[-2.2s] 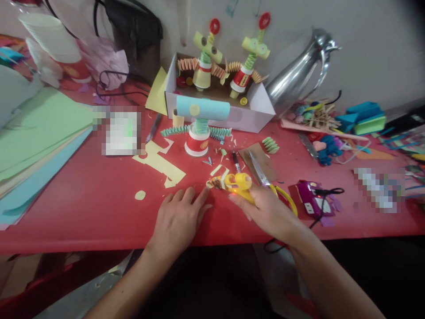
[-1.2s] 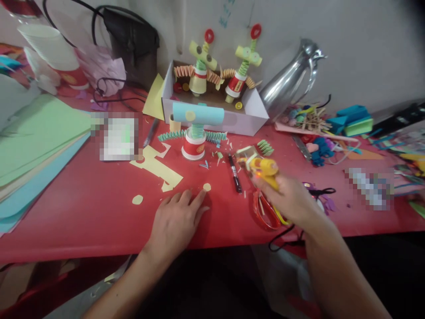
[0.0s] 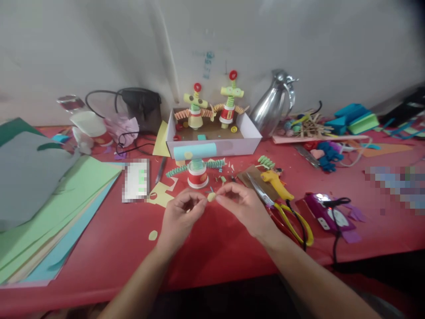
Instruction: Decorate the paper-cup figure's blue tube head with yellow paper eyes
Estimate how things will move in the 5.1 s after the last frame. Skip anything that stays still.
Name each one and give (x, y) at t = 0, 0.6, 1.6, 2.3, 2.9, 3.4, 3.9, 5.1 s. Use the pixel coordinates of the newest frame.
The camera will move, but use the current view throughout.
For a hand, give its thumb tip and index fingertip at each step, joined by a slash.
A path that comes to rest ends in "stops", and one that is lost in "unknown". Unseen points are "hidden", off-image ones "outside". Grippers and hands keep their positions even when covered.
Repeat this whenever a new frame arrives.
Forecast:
yellow paper circle eye: (211, 197) (202, 157) (197, 155) (199, 153) (199, 153) hidden hidden (199, 157)
paper-cup figure with blue tube head: (197, 165) (195, 166) (194, 166) (194, 166) (193, 166) (193, 168) (192, 169) (189, 171)
left hand: (204, 199)/(204, 204) (173, 154)/(161, 143) (178, 157)/(168, 142) (178, 157)/(169, 143) (177, 157)/(169, 143) (186, 158)/(174, 143) (188, 157)/(177, 144) (110, 199)/(120, 190)
right hand: (217, 196)/(217, 196) (207, 156)/(208, 159) (204, 154)/(203, 155) (205, 153)/(205, 156) (200, 153)/(206, 153) (201, 155)/(208, 153) (203, 154)/(209, 152) (223, 154)/(227, 148)

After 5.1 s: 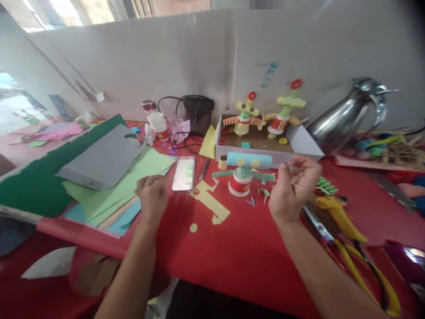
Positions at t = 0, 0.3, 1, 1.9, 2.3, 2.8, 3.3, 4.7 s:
left hand: (168, 183)/(175, 178) (181, 196)/(182, 187) (182, 196)/(181, 187) (181, 194)/(180, 185) (180, 194)/(180, 184) (180, 193)/(180, 184) (200, 177)/(195, 160) (245, 158)/(232, 140)
right hand: (285, 165)/(291, 159) (287, 167)/(294, 161) (308, 157)/(300, 161) (257, 162)/(270, 148) (257, 161)/(268, 147) (258, 157)/(266, 146) (256, 158)/(265, 147) (257, 157)/(262, 149)

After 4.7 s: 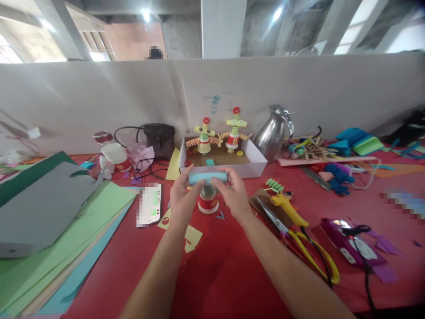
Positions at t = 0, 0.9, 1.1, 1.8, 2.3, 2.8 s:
left hand: (204, 180)/(192, 165) (178, 190)/(164, 176) (173, 231)/(171, 217) unknown
right hand: (214, 178)/(218, 169) (229, 183)/(236, 168) (238, 219)/(234, 209) outside (261, 292)/(257, 295) outside/(303, 318)

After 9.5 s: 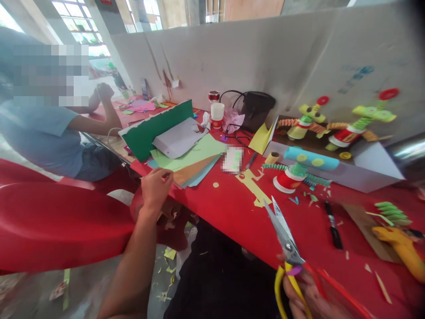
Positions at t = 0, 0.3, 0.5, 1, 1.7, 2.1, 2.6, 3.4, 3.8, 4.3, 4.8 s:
scissors with red and yellow handles: hidden hidden (254, 255) (232, 232) (223, 219) (232, 221) (231, 217) (215, 201) (217, 219) (219, 214) (210, 206)
stack of green and peach paper sheets: (189, 159) (195, 169) (196, 172) (195, 173) (196, 172) (197, 174) (200, 174) (197, 168) (197, 177) stops
left hand: (171, 175)/(174, 175) (193, 202)/(196, 203) (195, 209)/(196, 211) (192, 206)/(190, 202) (196, 204)/(186, 206) (196, 211)/(194, 208) (195, 210)/(188, 194) (183, 198)/(167, 180) (188, 214)/(177, 203) (185, 214)/(174, 201) (181, 217)/(172, 201)

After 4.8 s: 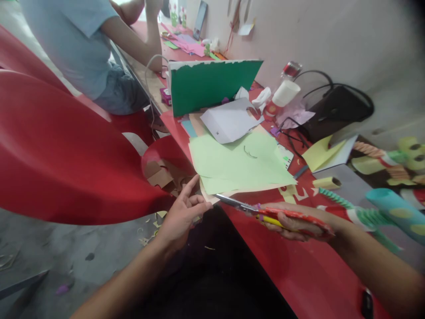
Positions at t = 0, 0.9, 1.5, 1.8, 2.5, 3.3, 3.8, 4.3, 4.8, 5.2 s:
scissors with red and yellow handles: (258, 212) (264, 221) (348, 308) (353, 305) outside outside outside outside outside outside
stack of green and peach paper sheets: (238, 164) (234, 137) stops
small peach paper piece: (212, 200) (192, 195) (257, 167) (249, 146) (357, 280) (352, 274) (363, 285) (366, 288) (346, 270) (365, 291)
left hand: (212, 203)/(198, 176) (197, 198)/(183, 175) (245, 171)/(254, 166) (246, 150)/(250, 139) (371, 290)/(355, 279) (365, 289)/(344, 278) (371, 300)/(352, 289) (379, 307)/(352, 290) (356, 282)/(333, 270) (375, 306)/(358, 296)
right hand: (271, 214)/(263, 226) (269, 237)/(266, 239) outside/(331, 295) (342, 315)/(340, 292) (371, 295)/(364, 275) (359, 285)/(344, 282) (372, 298)/(358, 292) (373, 305)/(358, 296) outside (363, 302)/(358, 297)

